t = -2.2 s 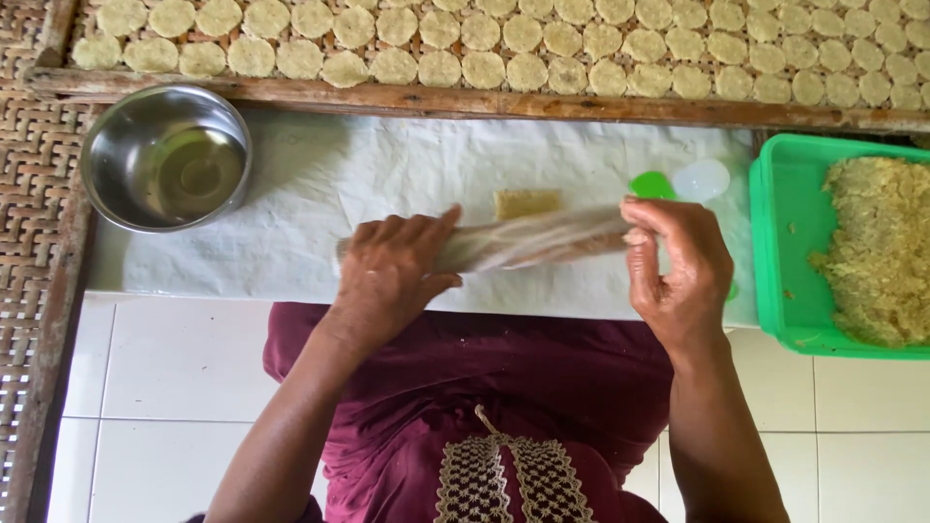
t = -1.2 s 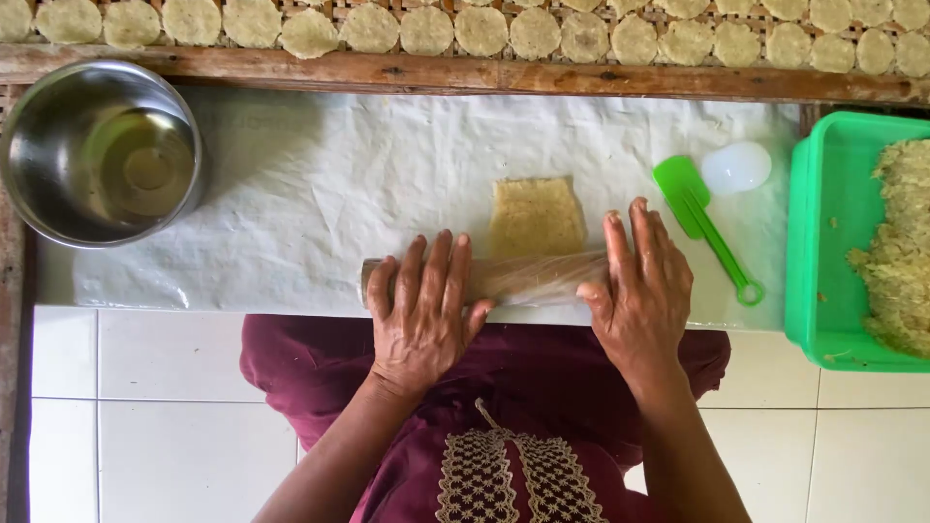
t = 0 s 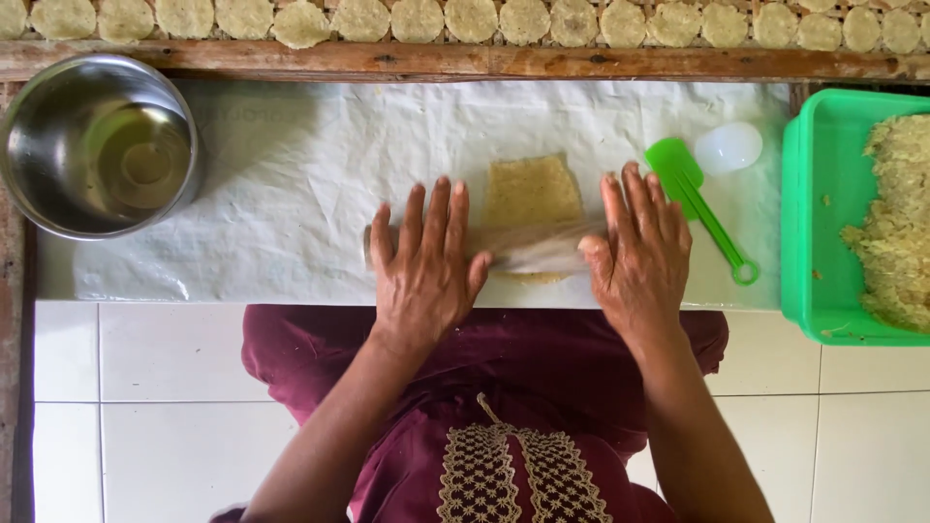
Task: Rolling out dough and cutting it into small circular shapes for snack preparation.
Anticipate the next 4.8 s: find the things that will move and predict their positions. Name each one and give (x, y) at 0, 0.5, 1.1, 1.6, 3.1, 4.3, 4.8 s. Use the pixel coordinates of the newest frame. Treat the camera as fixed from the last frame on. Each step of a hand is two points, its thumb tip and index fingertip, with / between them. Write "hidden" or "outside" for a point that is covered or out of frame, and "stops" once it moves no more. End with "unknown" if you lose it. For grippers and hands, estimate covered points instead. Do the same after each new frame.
plastic-wrapped wooden rolling pin: (517, 248) (515, 161) (521, 217) (524, 278) (521, 257) (455, 178) (503, 272)
flat sheet of yellow dough: (533, 215) (533, 215) (533, 215) (533, 215) (533, 215) (526, 234) (528, 218)
left hand: (486, 255)/(455, 185) (480, 71)/outside (490, 252)/(481, 161) (508, 315)/(487, 234) (488, 270)/(469, 201) (397, 245)/(355, 162) (451, 305)/(442, 224)
right hand: (591, 229)/(610, 174) (575, 75)/(592, 16) (567, 239)/(585, 154) (573, 306)/(582, 238) (589, 265)/(611, 200) (543, 271)/(553, 262) (671, 255)/(662, 230)

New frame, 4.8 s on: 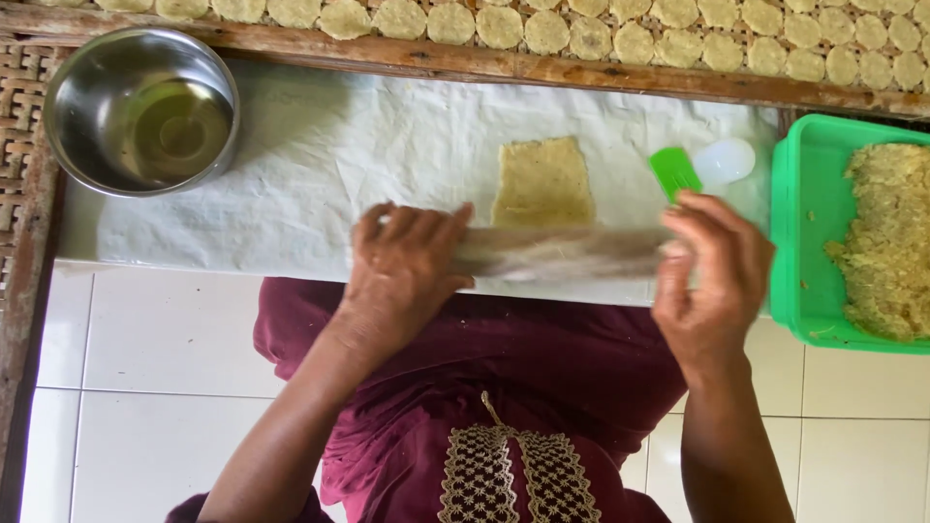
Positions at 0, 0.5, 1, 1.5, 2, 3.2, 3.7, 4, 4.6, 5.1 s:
plastic-wrapped wooden rolling pin: (520, 253) (540, 237) (537, 271) (542, 194) (533, 222) (538, 207) (535, 216) (515, 147) (449, 141) (536, 246)
left hand: (466, 286)/(466, 206) (509, 193)/(486, 124) (502, 284)/(474, 224) (498, 130)/(492, 64) (493, 197)/(483, 131) (514, 182)/(508, 111) (495, 244)/(505, 176) (472, 193)/(463, 108) (413, 194)/(387, 112) (492, 270)/(505, 193)
right hand: (676, 240)/(669, 217) (604, 194)/(602, 150) (609, 263)/(621, 214) (591, 125)/(597, 75) (582, 187)/(585, 139) (602, 172)/(610, 127) (580, 250)/(600, 172) (540, 289)/(537, 222) (552, 229)/(555, 226) (628, 228)/(628, 191)

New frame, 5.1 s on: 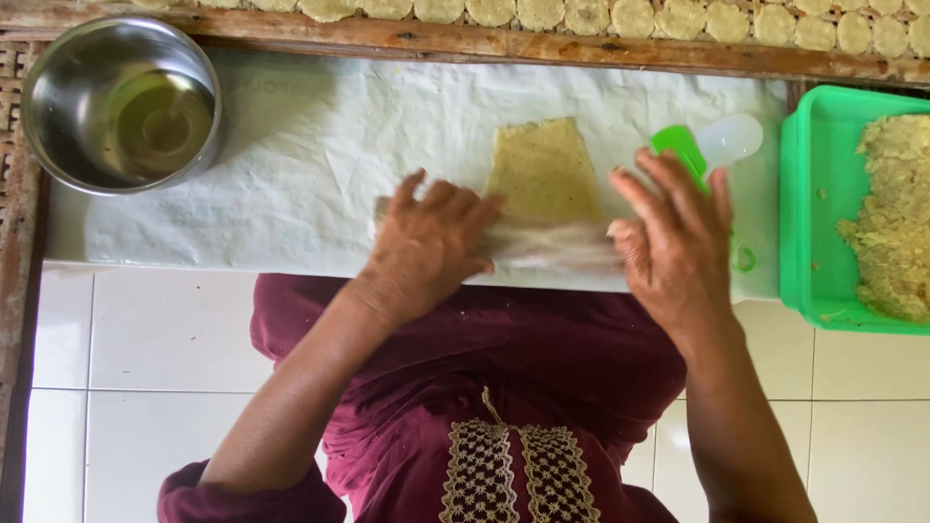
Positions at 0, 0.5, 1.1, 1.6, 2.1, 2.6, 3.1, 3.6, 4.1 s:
plastic-wrapped wooden rolling pin: (529, 241) (541, 213) (541, 204) (530, 230) (533, 223) (538, 230) (551, 222) (545, 156) (538, 171)
left hand: (486, 268)/(495, 189) (508, 170)/(489, 95) (490, 157)/(480, 78) (481, 225)/(461, 160) (492, 216)/(471, 147) (496, 242)/(482, 173) (467, 227)/(505, 166) (519, 88)/outside (493, 118)/(497, 35)
right hand: (622, 220)/(620, 182) (601, 162)/(597, 125) (600, 136)/(593, 100) (583, 190)/(580, 146) (596, 187)/(598, 141) (588, 232)/(604, 168) (595, 259)/(601, 191) (606, 101)/(609, 46) (595, 125)/(593, 71)

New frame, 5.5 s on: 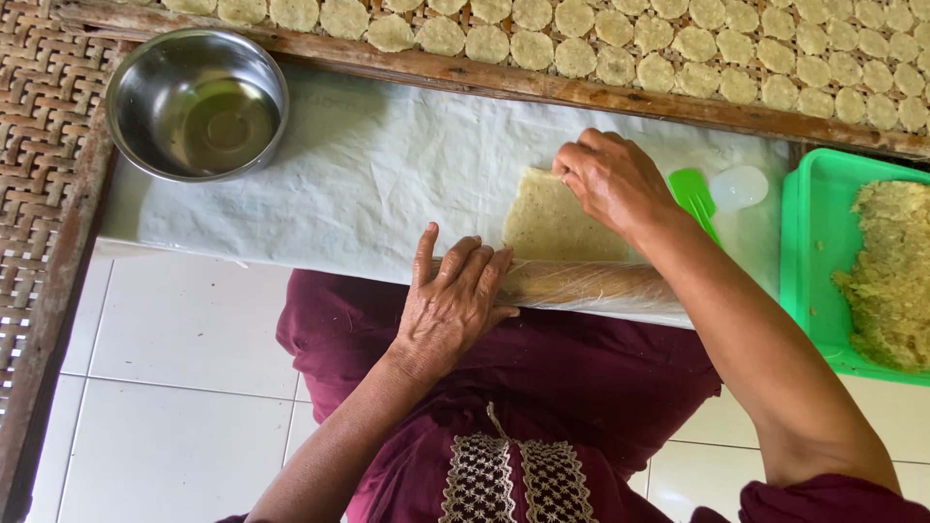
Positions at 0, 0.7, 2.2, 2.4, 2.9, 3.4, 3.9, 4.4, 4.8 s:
plastic-wrapped wooden rolling pin: (558, 285) (560, 256) (556, 216) (555, 195) (568, 225) (563, 243) (559, 266) (554, 224) (555, 211)
left hand: (513, 314)/(505, 245) (513, 293)/(508, 226) (514, 183)/(510, 116) (513, 144)/(514, 71) (515, 249)/(508, 186) (529, 186)/(523, 115) (511, 277)/(504, 214) (509, 174)/(506, 109) (509, 136)/(507, 82)
right hand: (565, 179)/(565, 174) (596, 240)/(601, 206) (596, 170)/(601, 129) (597, 142)/(599, 100) (602, 241)/(612, 183) (617, 192)/(612, 157) (611, 273)/(623, 220) (616, 168)/(611, 135) (603, 138)/(612, 95)

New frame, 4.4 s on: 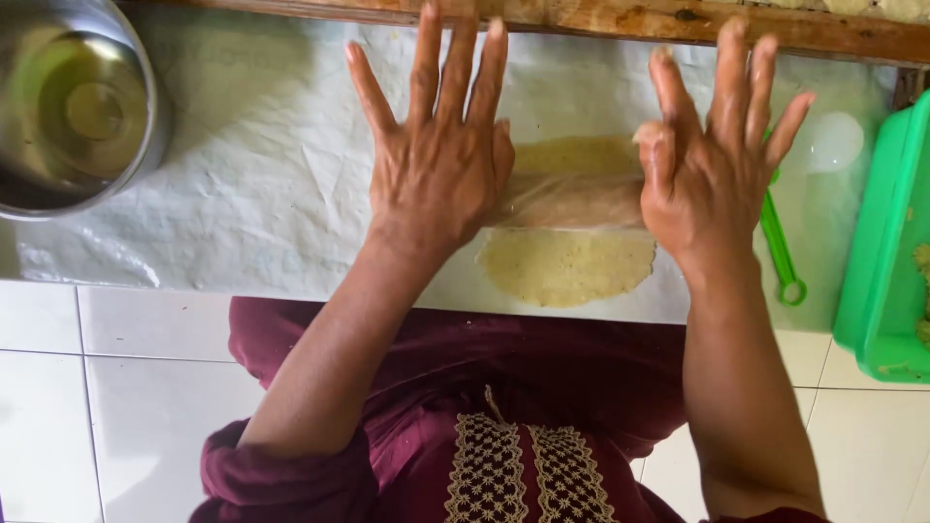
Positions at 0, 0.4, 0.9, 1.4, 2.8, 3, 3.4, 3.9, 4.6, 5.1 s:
plastic-wrapped wooden rolling pin: (561, 202) (565, 178) (568, 227) (572, 259) (567, 179) (572, 168) (573, 218) (568, 254) (580, 129) (590, 237)
left hand: (501, 129)/(494, 27) (501, 68)/outside (516, 222)/(503, 139) (509, 308)/(520, 241) (532, 53)/outside (519, 45)/outside (519, 159)/(510, 59) (506, 249)/(488, 172) (531, 11)/(511, 7) (520, 264)/(533, 194)
right hand: (658, 119)/(656, 60) (644, 70)/outside (644, 207)/(649, 140) (617, 329)/(673, 242) (664, 95)/(662, 28) (665, 80)/(667, 6) (650, 165)/(657, 98) (632, 262)/(657, 183) (677, 25)/outside (642, 265)/(675, 181)

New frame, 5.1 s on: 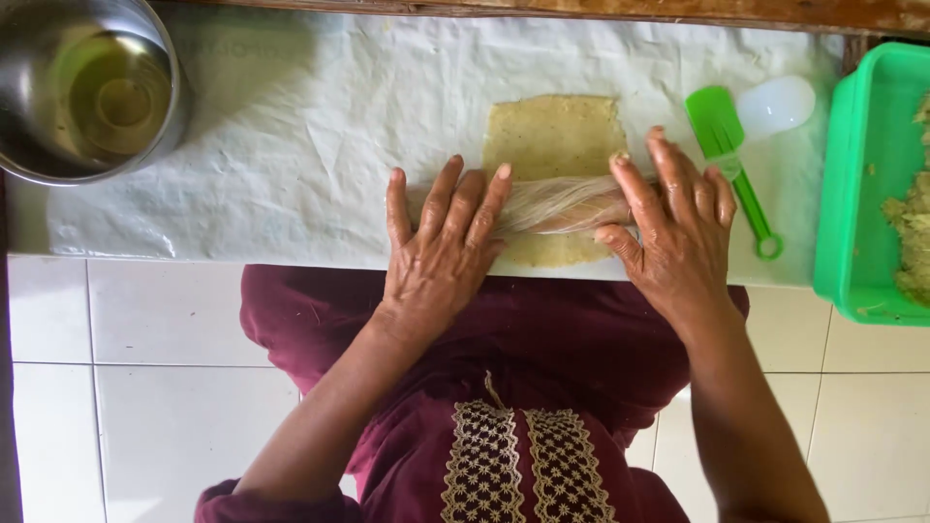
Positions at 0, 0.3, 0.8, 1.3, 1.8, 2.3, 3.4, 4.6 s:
plastic-wrapped wooden rolling pin: (555, 205) (557, 176) (544, 119) (538, 126) (549, 160) (544, 181) (535, 220) (550, 177)
left hand: (496, 238)/(500, 164) (488, 200)/(504, 118) (521, 78)/outside (499, 98)/(484, 6) (530, 102)/(521, 6) (508, 144)/(487, 69) (490, 260)/(488, 187) (473, 204)/(481, 133)
right hand: (603, 226)/(625, 150) (609, 220)/(616, 143) (606, 79)/(615, 1) (593, 103)/(599, 26) (619, 126)/(607, 80) (616, 133)/(616, 75) (613, 258)/(643, 179) (597, 216)/(606, 143)

